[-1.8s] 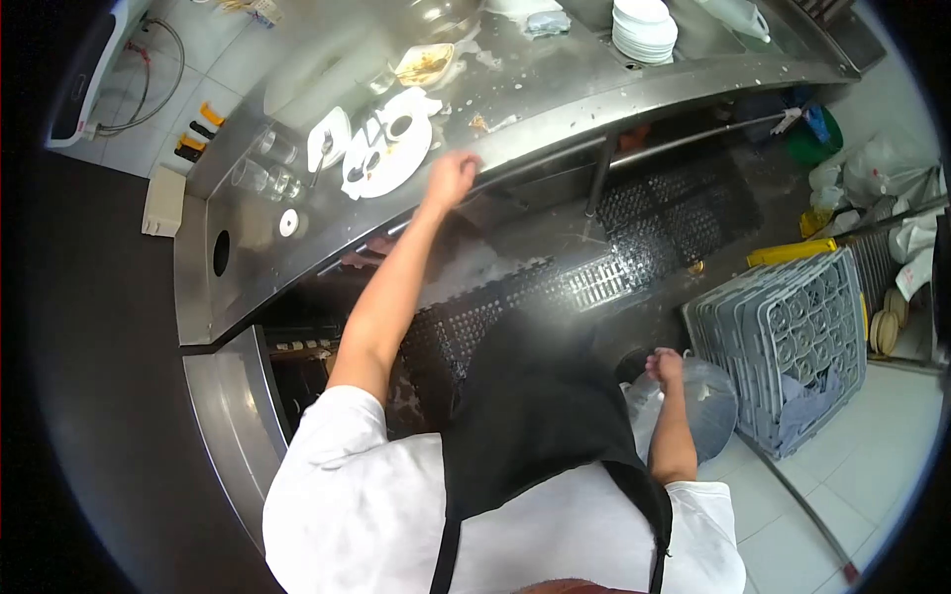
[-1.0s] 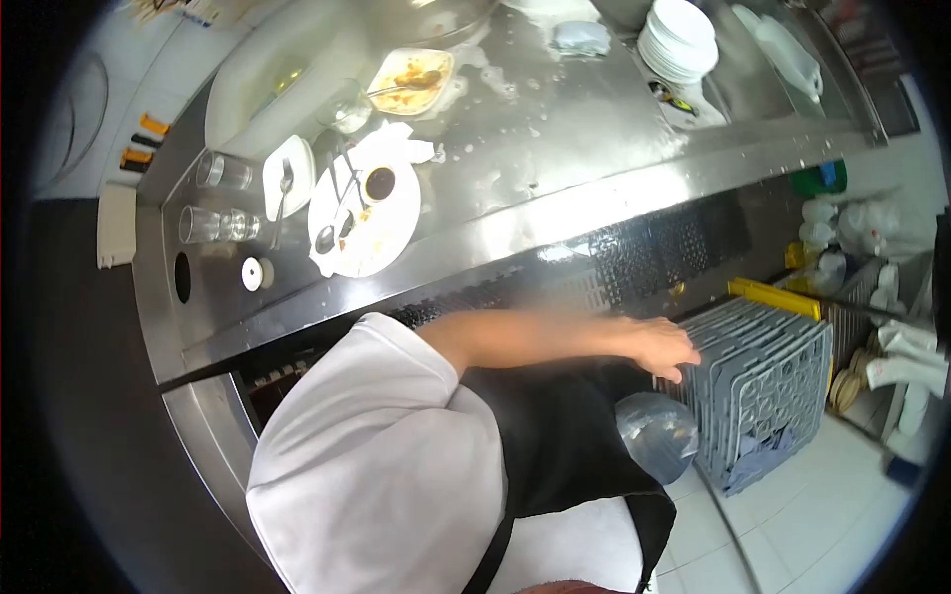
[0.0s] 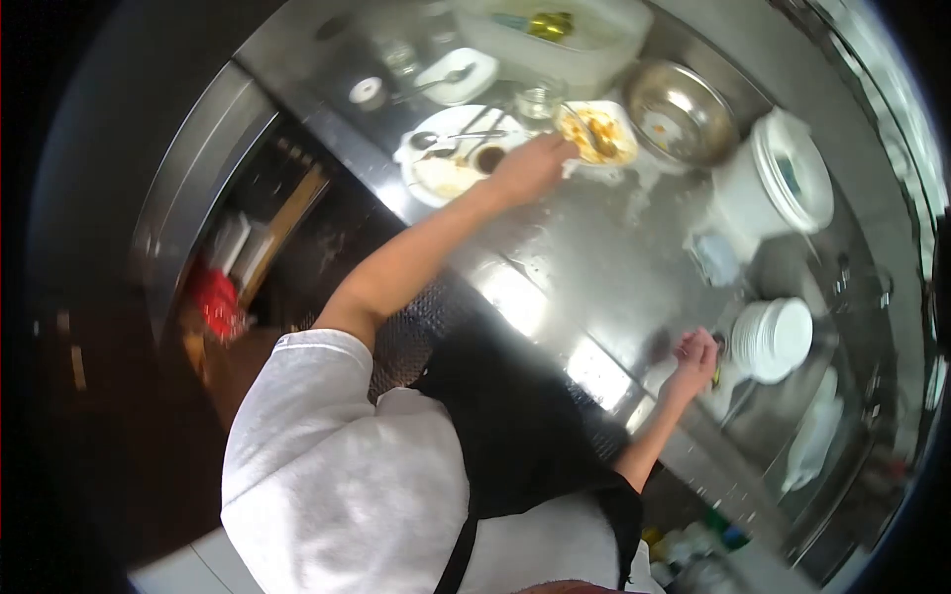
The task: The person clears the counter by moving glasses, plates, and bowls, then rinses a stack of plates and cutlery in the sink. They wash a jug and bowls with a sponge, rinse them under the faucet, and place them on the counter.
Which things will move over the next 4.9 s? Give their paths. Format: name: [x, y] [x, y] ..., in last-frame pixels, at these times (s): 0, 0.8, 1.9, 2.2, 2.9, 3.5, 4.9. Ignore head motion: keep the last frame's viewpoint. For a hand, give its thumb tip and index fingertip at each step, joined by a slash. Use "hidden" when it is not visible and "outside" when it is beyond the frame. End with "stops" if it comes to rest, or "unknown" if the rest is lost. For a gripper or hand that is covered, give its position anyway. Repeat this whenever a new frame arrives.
clear drinking glass: [536, 99] [533, 100] outside outside outside outside hidden
tall clear glass: [391, 48] [391, 48] outside outside outside outside hidden
clear glass with water: [438, 25] [438, 25] [438, 25] [438, 25] [438, 25] [449, 10] outside
short clear glass: [404, 65] [404, 65] [404, 65] [404, 65] [404, 65] [404, 25] outside
crumpled white napkin: [565, 163] [537, 221] stops
left hand: [559, 168]/[574, 154] [422, 112]/[428, 103] outside outside outside [399, 8]/[399, 10] [356, 96]/[380, 74]
right hand: [702, 336]/[698, 331] [520, 99]/[552, 88] outside outside outside [420, 9]/[427, 5] outside

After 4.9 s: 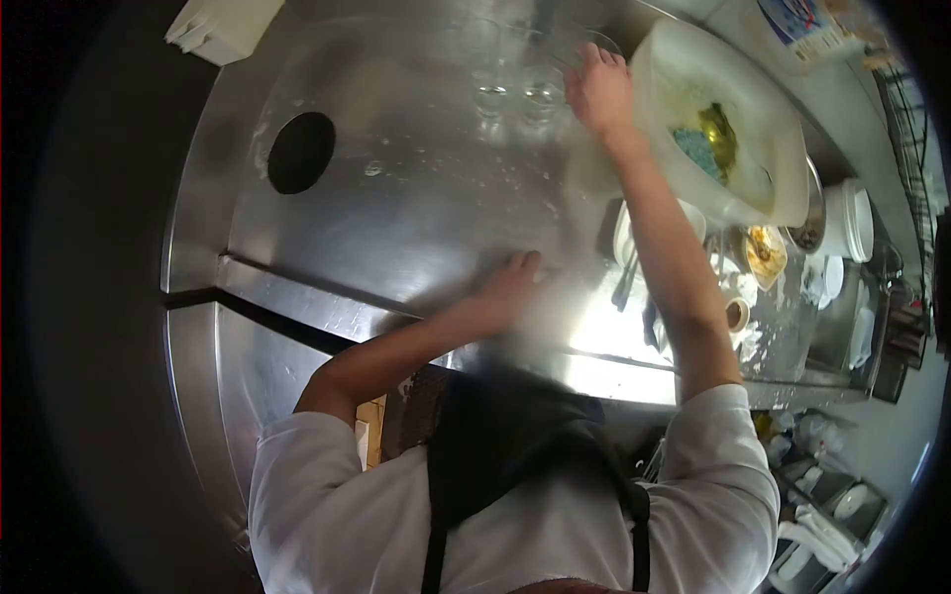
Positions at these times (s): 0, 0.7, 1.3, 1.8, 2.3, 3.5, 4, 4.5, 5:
small white cup: [597, 260] [597, 260] [597, 260] [597, 260] [597, 260] [597, 260] [597, 260] [578, 239] [796, 326]
white sauce ramekin: [736, 313] [736, 313] [736, 313] [736, 313] [736, 313] [736, 313] [729, 319] [762, 329] [781, 338]
metal fork and spoon pair: [627, 275] [690, 277] [776, 380] [790, 333] [776, 303] hidden [759, 318] [789, 334] [809, 342]
bunch of metal spoons and knives: [699, 288] [699, 288] [699, 288] [699, 288] [699, 288] [702, 295] [707, 297] [703, 312] [703, 312]
crumpled white napkin: [749, 345] [749, 345] [749, 345] [760, 314] [738, 280] [782, 189] stops
white paper napkin: [741, 287] [741, 287] [741, 287] [741, 287] [736, 280] [778, 181] stops
small crumpled white tissue: hidden hidden [674, 351] [681, 358] [719, 343] hidden hidden hidden hidden
left hand: [534, 310]/[556, 265] [646, 264]/[654, 235] [715, 312]/[724, 305] [696, 335]/[693, 324] [728, 337]/[729, 332] [737, 298]/[708, 291] [716, 292]/[707, 284] [585, 252]/[577, 216] [788, 331]/[809, 311]
right hand: [571, 63]/[582, 57] [680, 281]/[689, 266] [763, 382]/[765, 371] [773, 340]/[777, 330] [763, 311]/[763, 297] [812, 285]/[808, 278] [744, 321]/[744, 315] [775, 335]/[773, 335] [800, 340]/[794, 345]

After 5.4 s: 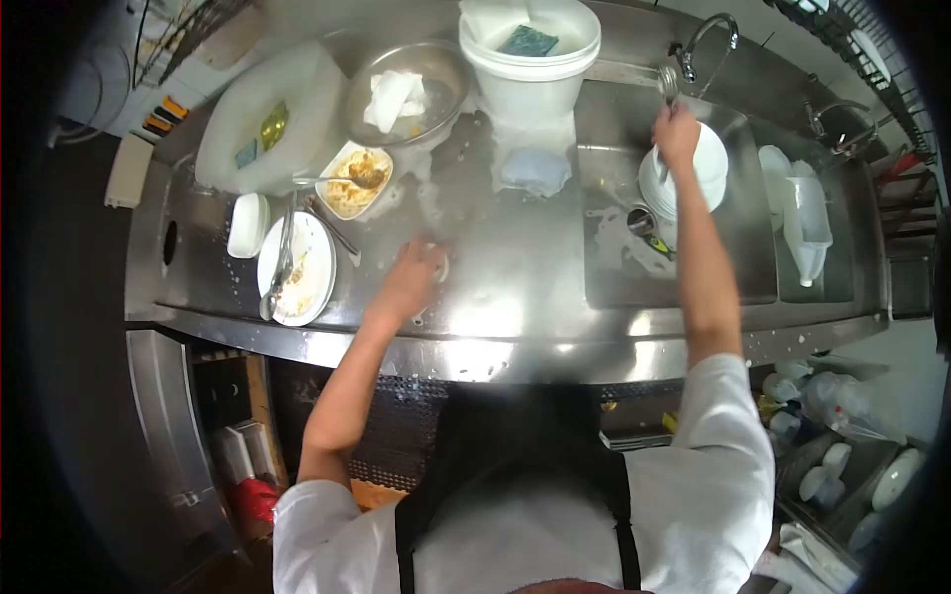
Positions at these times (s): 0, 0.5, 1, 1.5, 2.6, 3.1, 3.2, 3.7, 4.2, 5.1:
small white cup: [438, 264] [515, 233] [605, 203] [661, 185] [648, 179] [668, 181] [668, 179] [666, 172] [651, 192] [508, 31]
white sauce ramekin: [458, 255] [507, 241] [600, 208] [659, 189] [646, 182] [667, 184] [669, 183] [667, 176] [653, 195] [514, 33]
metal fork and spoon pair: [669, 104] [676, 173] [654, 220] [649, 219] [648, 222] [656, 218] [656, 216] [664, 216] [645, 223] hidden
left hand: [438, 286]/[445, 246] [521, 260]/[517, 216] [683, 192]/[674, 165] [678, 172]/[665, 162] [669, 160]/[675, 169] [678, 165]/[656, 155] [681, 160]/[657, 155] [673, 151]/[670, 159] [674, 161]/[663, 164] [257, 277]/[254, 277]
right hand: [662, 105]/[664, 113] [675, 171]/[665, 172] [669, 181]/[659, 185] [676, 178]/[664, 173] [650, 166]/[648, 170] [679, 172]/[668, 172] [682, 169]/[668, 172] [683, 161]/[667, 165] [650, 173]/[644, 175] [514, 21]/[525, 1]

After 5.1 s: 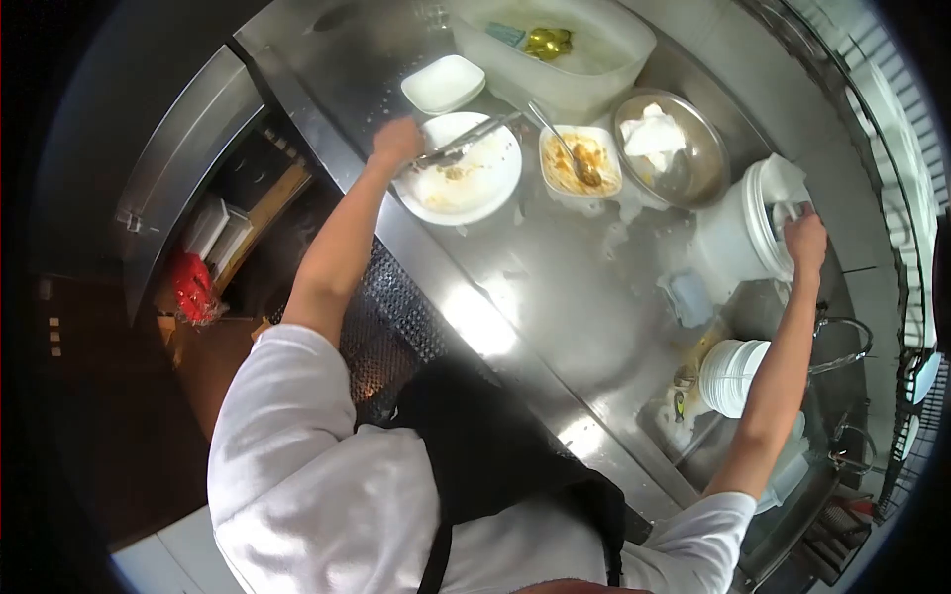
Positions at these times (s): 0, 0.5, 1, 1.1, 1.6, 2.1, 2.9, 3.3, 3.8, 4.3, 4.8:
large round dirty white plate: [458, 168] [468, 178] [450, 162] [444, 157] [426, 139] stops
metal fork and spoon pair: hidden hidden [515, 176] [524, 186] [529, 176] [562, 260] [579, 286] [564, 285] [584, 288] [658, 269] [600, 291]
metal spoon: hidden hidden [495, 131] [495, 131] [499, 130] [534, 199] [552, 251] [555, 257] [572, 265] [585, 222] [550, 257]
brown food scraps: hidden hidden hidden hidden [512, 135] [549, 209] [579, 244] [576, 244] [581, 248] [576, 249] [576, 254]
left hand: [418, 136]/[412, 131] [416, 170]/[413, 164] [406, 148]/[403, 143] [401, 142]/[399, 135] [412, 99]/[407, 86] [495, 192]/[501, 181] [548, 261]/[554, 270] [541, 263]/[543, 257] [574, 265]/[567, 271] [572, 224]/[559, 238] [527, 247]/[522, 248]
right hand: [793, 215]/[807, 210] [784, 201]/[795, 197] [511, 188]/[531, 170] [508, 180]/[532, 160] [514, 164]/[526, 158] [551, 255]/[562, 240] [574, 291]/[578, 283] [560, 298]/[563, 292] [573, 286]/[566, 297] [649, 271]/[650, 273] [603, 301]/[599, 289]

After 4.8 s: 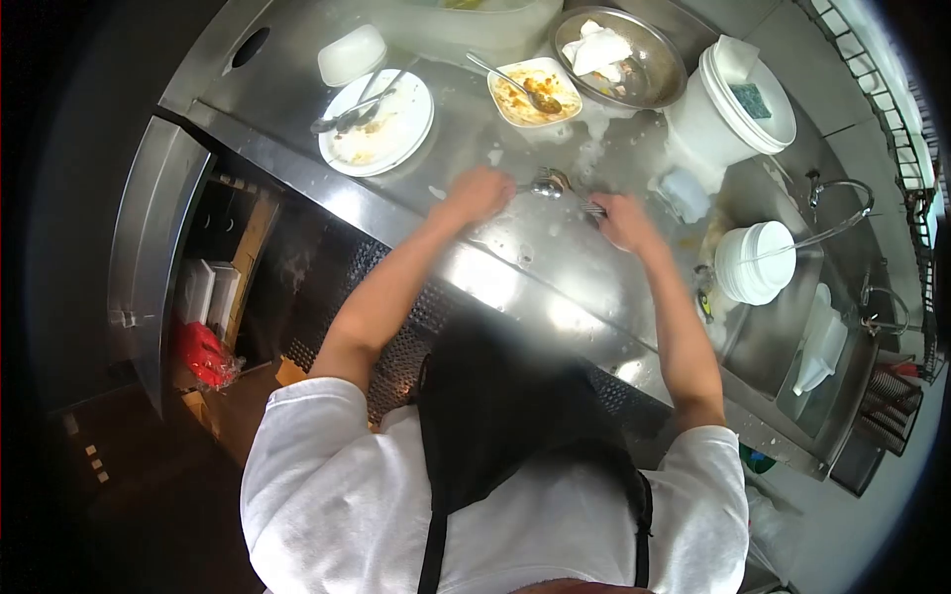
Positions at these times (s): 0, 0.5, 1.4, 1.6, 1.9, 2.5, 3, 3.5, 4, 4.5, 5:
metal fork and spoon pair: [594, 209] [617, 179] [603, 176] [592, 172] [583, 200] [712, 277] [776, 271] [758, 271] [749, 294] [750, 295] [741, 283]
bunch of metal spoons and knives: [355, 110] [355, 110] [355, 110] [360, 89] [372, 88] [517, 134] [777, 273] [760, 274] [753, 295] [755, 299] [746, 285]
sauce-stained metal spoon: [519, 85] [519, 85] [445, 77] [374, 83] [380, 83] [520, 127] hidden hidden hidden hidden hidden
metal spoon: [535, 187] [550, 150] [432, 68] [366, 75] [374, 74] [549, 125] hidden hidden hidden hidden hidden
left hand: [509, 189]/[505, 192] [527, 149]/[524, 148] [429, 94]/[425, 93] [370, 96]/[358, 96] [378, 99]/[363, 101] [514, 146]/[491, 149] [770, 283]/[764, 278] [731, 305]/[726, 300] [757, 273]/[753, 271] [780, 255]/[766, 258] [755, 240]/[752, 244]
right hand: [601, 218]/[593, 207] [620, 189]/[613, 193] [591, 175]/[595, 183] [579, 169]/[586, 171] [575, 193]/[578, 189] [724, 255]/[717, 250] [777, 264]/[768, 265] [759, 261]/[755, 266] [756, 277]/[747, 275] [756, 298]/[751, 294] [758, 282]/[749, 276]

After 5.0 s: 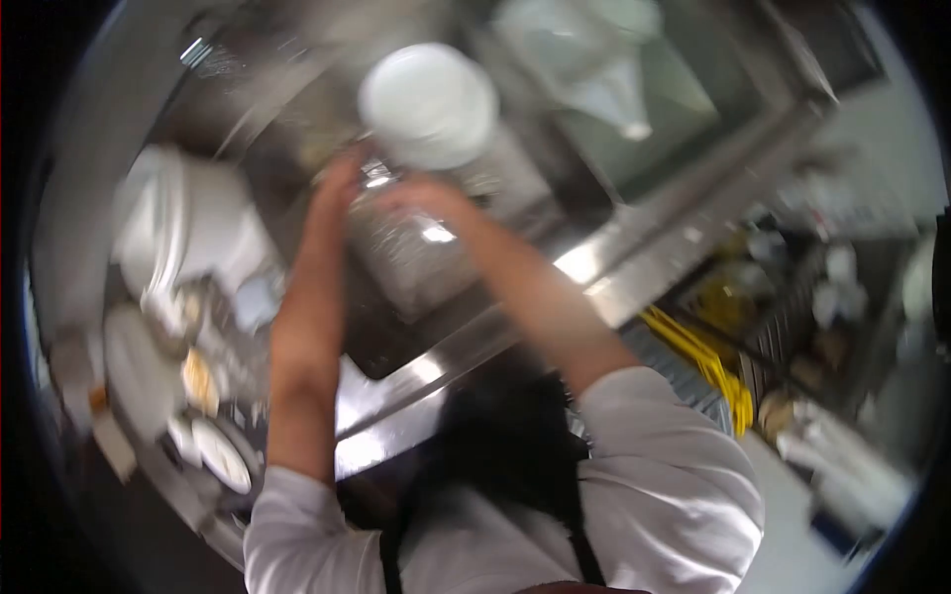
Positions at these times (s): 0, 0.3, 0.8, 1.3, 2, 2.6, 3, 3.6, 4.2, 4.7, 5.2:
large round dirty white plate: [221, 454] [221, 454] [221, 454] [221, 454] [221, 454] [221, 454] [221, 454] [221, 454] [228, 443] [233, 461] [268, 436]
metal fork and spoon pair: [401, 199] [408, 202] [402, 202] [377, 156] [390, 179] [403, 181] [390, 187] [358, 224] [126, 387] hidden hidden
bunch of metal spoons and knives: [401, 199] [406, 203] [398, 203] [373, 158] [385, 181] [398, 183] [384, 192] [350, 234] [127, 401] hidden hidden
left hand: [363, 141]/[374, 141] [371, 139]/[384, 142] [373, 142]/[373, 142] [364, 207]/[372, 199] [369, 155]/[362, 165] [436, 196]/[431, 185] [418, 264]/[418, 261] [232, 469]/[231, 463] [222, 477]/[226, 473] [229, 495]/[225, 486] [233, 477]/[233, 454]
right hand: [386, 196]/[379, 202] [374, 191]/[383, 197] [372, 191]/[373, 195] [369, 129]/[369, 133] [372, 174]/[372, 175] [395, 183]/[396, 178] [364, 167]/[372, 175] [345, 206]/[340, 213] [116, 393]/[118, 387] [191, 461]/[193, 443] [261, 454]/[265, 431]

